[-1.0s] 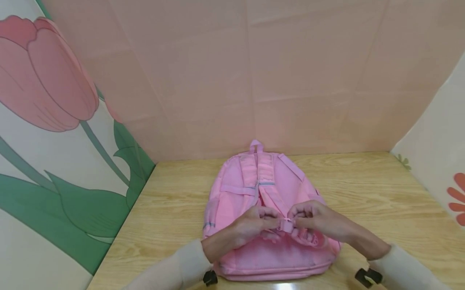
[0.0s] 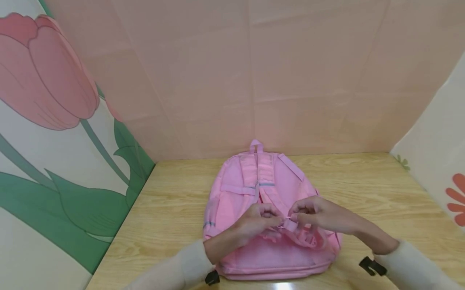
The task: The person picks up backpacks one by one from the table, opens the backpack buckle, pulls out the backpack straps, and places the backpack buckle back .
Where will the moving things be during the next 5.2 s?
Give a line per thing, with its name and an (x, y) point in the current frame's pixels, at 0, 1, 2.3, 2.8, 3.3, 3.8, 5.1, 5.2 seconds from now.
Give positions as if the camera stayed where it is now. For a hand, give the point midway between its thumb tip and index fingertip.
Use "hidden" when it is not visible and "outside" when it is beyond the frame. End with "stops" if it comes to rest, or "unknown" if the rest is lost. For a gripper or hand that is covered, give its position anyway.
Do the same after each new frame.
pink backpack strap: (291, 226) (294, 236) (288, 230) (286, 230) (291, 234) stops
left hand: (293, 221) (296, 230) (293, 221) (290, 221) (294, 226) stops
right hand: (301, 221) (309, 236) (304, 227) (301, 226) (300, 231) stops

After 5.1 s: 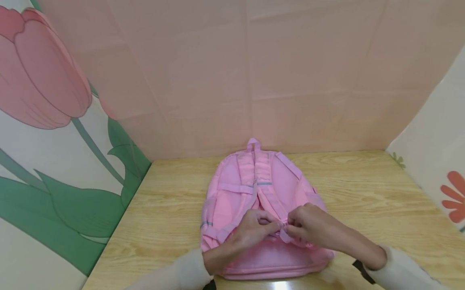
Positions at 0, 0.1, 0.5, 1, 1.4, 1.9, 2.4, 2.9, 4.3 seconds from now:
pink plastic buckle: (283, 226) (282, 226) (282, 226) (280, 225) (280, 223) (281, 224) (281, 225) (279, 224) (271, 225)
left hand: (291, 226) (291, 227) (292, 228) (290, 224) (289, 220) (288, 225) (290, 225) (288, 224) (281, 223)
right hand: (298, 232) (298, 233) (300, 234) (299, 230) (299, 227) (298, 230) (298, 232) (297, 230) (294, 224)

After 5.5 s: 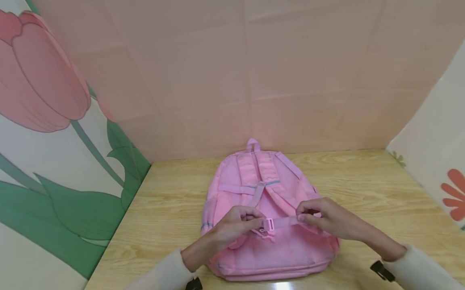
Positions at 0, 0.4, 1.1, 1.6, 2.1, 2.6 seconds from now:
pink backpack strap: (288, 222) (287, 221) (288, 219) (284, 216) (279, 219) hidden
right hand: (309, 221) (309, 221) (301, 221) (294, 220) (288, 224) unknown

